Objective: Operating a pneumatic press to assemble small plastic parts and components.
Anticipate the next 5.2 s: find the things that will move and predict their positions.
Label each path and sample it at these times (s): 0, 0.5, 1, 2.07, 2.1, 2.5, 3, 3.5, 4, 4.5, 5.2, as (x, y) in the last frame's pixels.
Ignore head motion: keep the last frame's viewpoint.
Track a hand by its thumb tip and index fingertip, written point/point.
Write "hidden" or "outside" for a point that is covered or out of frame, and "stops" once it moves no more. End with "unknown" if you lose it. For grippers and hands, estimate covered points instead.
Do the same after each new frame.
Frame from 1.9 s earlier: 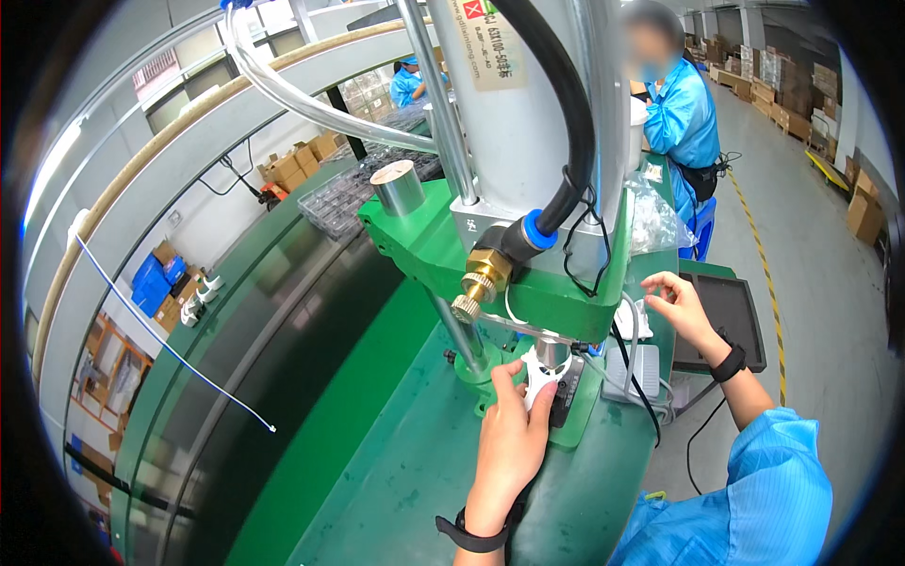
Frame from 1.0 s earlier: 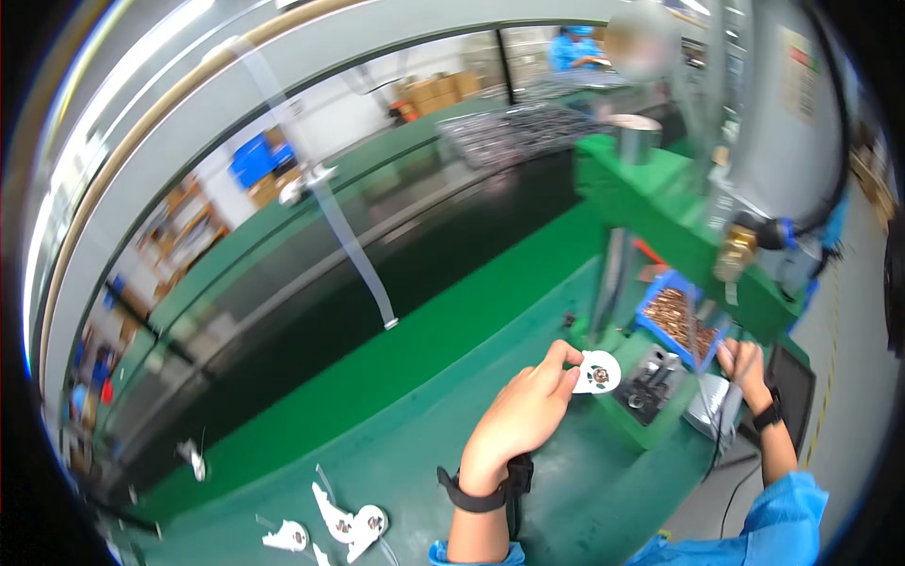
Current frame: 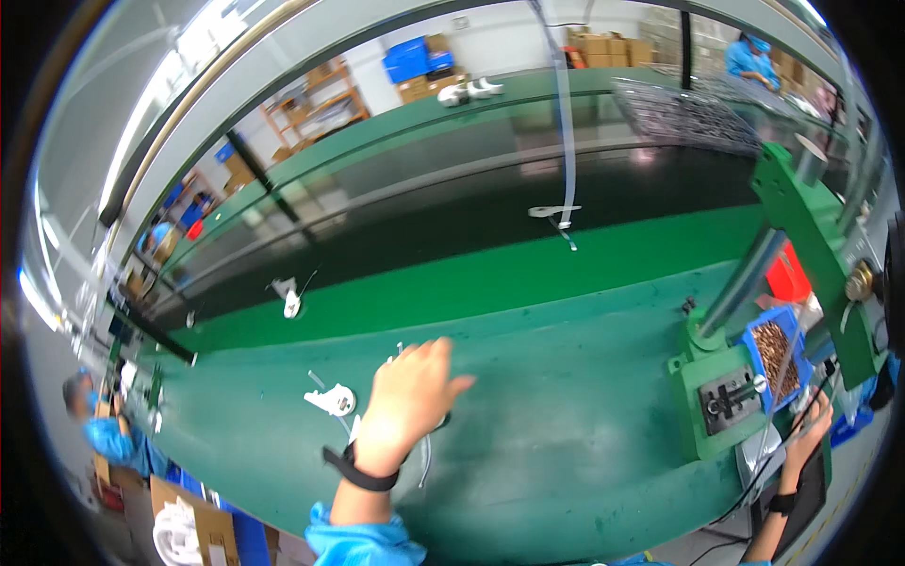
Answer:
white plastic part with wire: (440, 416) (465, 407) (741, 389) (764, 391) (764, 390) (765, 386) (758, 391) (766, 387) (768, 388) (770, 385) (770, 393)
left hand: (467, 381)/(445, 355) (469, 419)/(456, 384) (712, 414)/(723, 356) (754, 410)/(750, 362) (754, 409)/(749, 360) (746, 413)/(733, 366) (745, 407)/(731, 369) (746, 406)/(730, 379) (747, 408)/(731, 380) (743, 412)/(723, 386) (744, 412)/(727, 390)
right hand: (807, 412)/(817, 395) (812, 385)/(818, 374) (754, 378)/(755, 373) (789, 404)/(792, 397) (788, 405)/(791, 398) (770, 415)/(775, 413) (780, 405)/(782, 400) (783, 390)/(786, 375) (752, 403)/(754, 385) (781, 416)/(793, 398) (754, 371)/(758, 348)

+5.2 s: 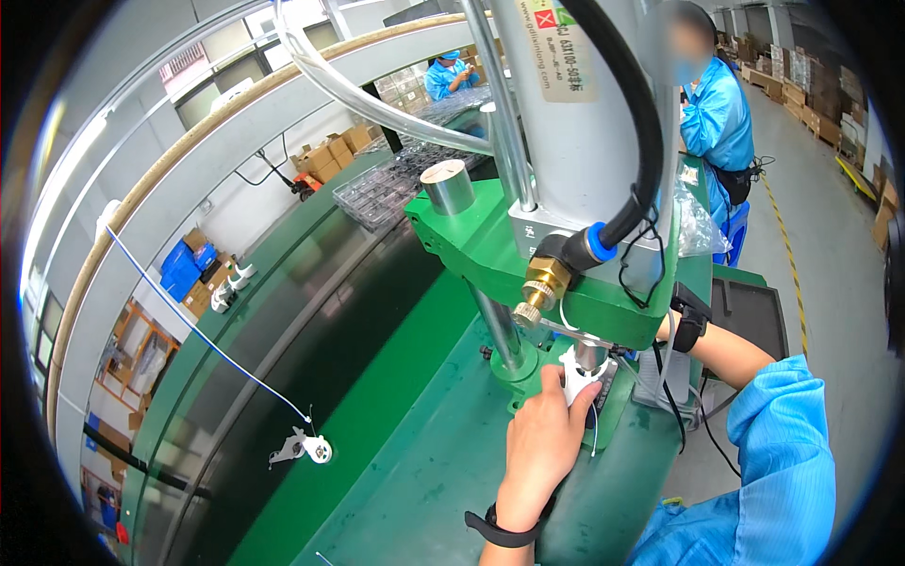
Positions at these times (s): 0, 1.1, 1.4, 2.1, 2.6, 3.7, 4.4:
white plastic part with wire: (581, 372) (513, 467) (383, 415) (347, 360) (347, 360) hidden hidden
white plastic part with wire: (288, 450) (288, 450) (288, 450) (344, 432) (467, 535) (577, 430) (570, 431)
white plastic part with wire: (317, 449) (317, 449) (317, 449) (337, 479) outside (444, 554) (444, 554)
left hand: (592, 385)/(563, 383) (524, 438)/(529, 434) (388, 410)/(394, 397) (343, 435)/(336, 441) (455, 528)/(445, 533) (550, 434)/(544, 445) (552, 427)/(545, 429)
right hand: (589, 331)/(574, 316) (521, 384)/(513, 373) (528, 380)/(524, 367) (612, 381)/(618, 368) (629, 384)/(627, 369) (659, 381)/(659, 374) (650, 372)/(645, 358)

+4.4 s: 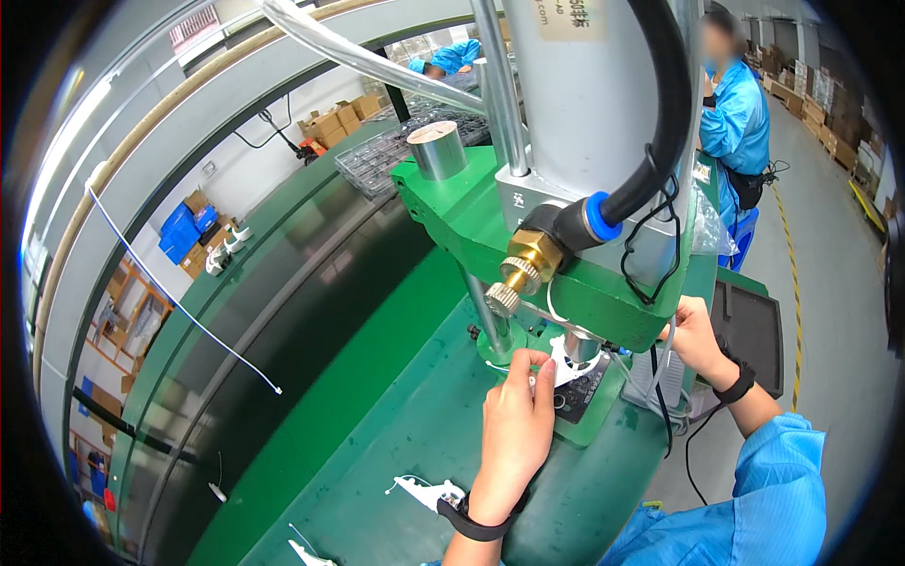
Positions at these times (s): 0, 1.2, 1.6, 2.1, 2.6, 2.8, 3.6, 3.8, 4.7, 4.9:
white plastic part with wire: (570, 362) (574, 354) (570, 360) (573, 362) (352, 340) (397, 266) stops
white plastic part with wire: (436, 495) (436, 495) (436, 495) (436, 495) (436, 495) (436, 495) (576, 351) stops
left hand: (551, 364)/(543, 368) (550, 361)/(543, 364) (546, 364)/(540, 366) (551, 365)/(546, 368) (376, 372)/(346, 351) (420, 449)/(408, 433) (553, 355)/(549, 346) (551, 362)/(548, 358) stops
right hand: (644, 325)/(641, 312) (633, 323)/(634, 308) (633, 329)/(633, 314) (604, 320)/(596, 308) (596, 317)/(600, 313) (602, 316)/(601, 306) (640, 313)/(640, 299) (644, 316)/(645, 304) (589, 352)/(577, 327) (628, 320)/(625, 294)

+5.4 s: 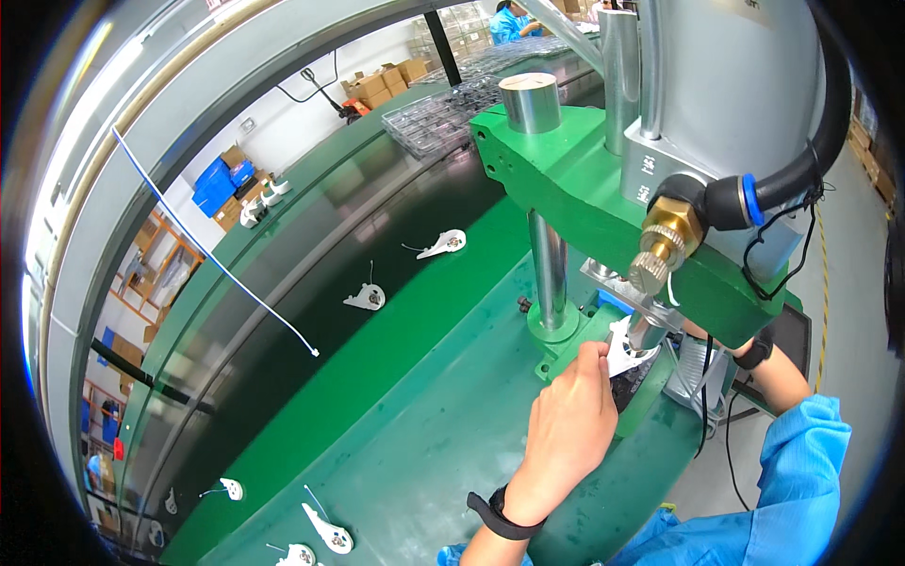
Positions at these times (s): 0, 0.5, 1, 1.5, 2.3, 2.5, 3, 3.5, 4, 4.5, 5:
white plastic part with wire: (628, 347) (601, 310) (326, 362) stops
white plastic part with wire: (368, 297) (368, 297) (368, 297) (417, 273) (611, 454) (610, 442) (596, 465) (569, 505) (557, 524) (549, 526) (545, 527)
left hand: (605, 362)/(602, 354) (587, 355)/(592, 343) (402, 287)/(379, 272) (462, 268)/(435, 257) (600, 384)/(599, 364) (595, 374)/(596, 359) (583, 415)/(576, 385) (574, 460)/(567, 424) (539, 479)/(549, 453) (530, 497)/(540, 473) (518, 510)/(529, 485)
right hand: (685, 293)/(684, 281) (683, 318)/(682, 310) (646, 317)/(644, 307) (655, 294)/(663, 296) (696, 344)/(697, 331) (697, 348)/(699, 337) (688, 360)/(684, 361) (695, 387)/(694, 372) (631, 472)/(632, 447) (596, 495)/(593, 477) (576, 504)/(578, 490)

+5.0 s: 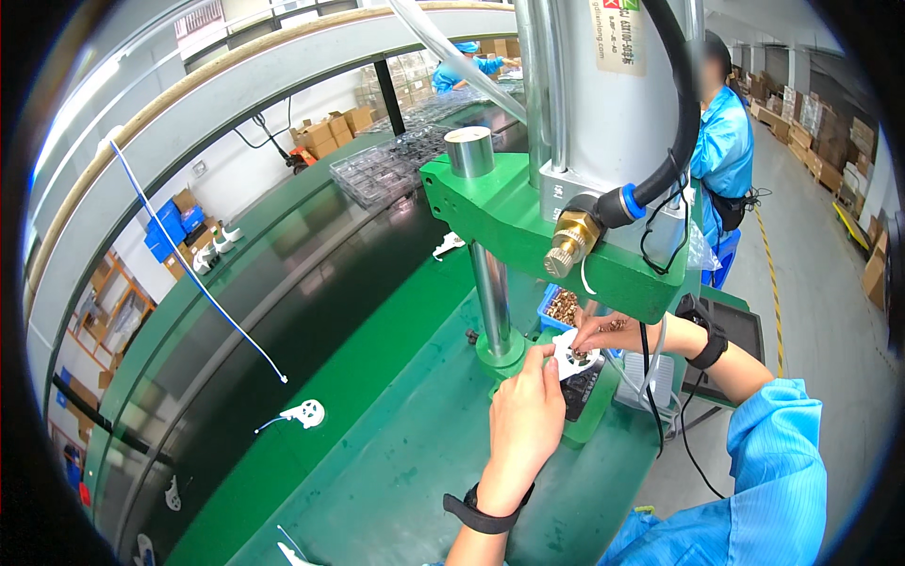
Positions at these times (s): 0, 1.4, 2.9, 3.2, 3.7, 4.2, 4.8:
white plastic part with wire: (574, 354) (569, 372) (429, 289) (429, 289) hidden hidden hidden
white plastic part with wire: (305, 413) (305, 413) hidden (452, 375) (584, 374) stops
left hand: (551, 363)/(550, 354) (543, 385)/(540, 374) (381, 332)/(375, 332) (427, 348)/(452, 352) (555, 367)/(548, 361) stops
right hand: (585, 351)/(582, 344) (605, 332)/(597, 316) (598, 332)/(597, 327) (604, 329)/(593, 311) (629, 344)/(627, 331) (628, 349)/(626, 338) (632, 341)/(633, 334)

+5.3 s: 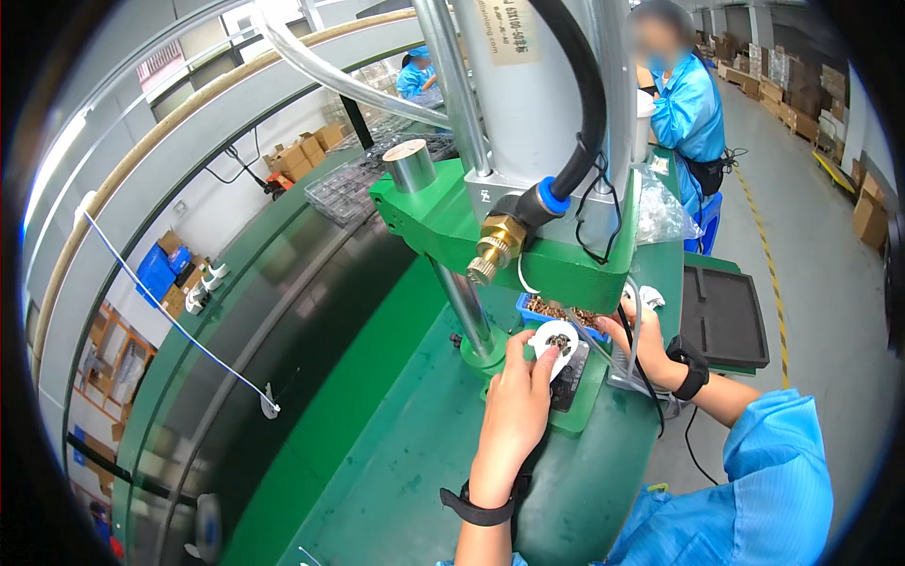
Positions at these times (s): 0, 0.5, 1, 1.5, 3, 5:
white plastic part with wire: (554, 345) (548, 362) (551, 349) (551, 345) (456, 367) (273, 426)
white plastic part with wire: (269, 403) (269, 403) (269, 403) (269, 403) (269, 403) (500, 527)
left hand: (554, 352)/(532, 337) (565, 375)/(523, 345) (550, 369)/(527, 362) (552, 365)/(531, 359) (444, 377)/(455, 370) (487, 529)/(452, 475)
right hand: (598, 321)/(602, 315) (599, 314)/(598, 304) (583, 330)/(575, 320) (568, 338)/(555, 326) (587, 324)/(589, 318) (586, 342)/(579, 330)

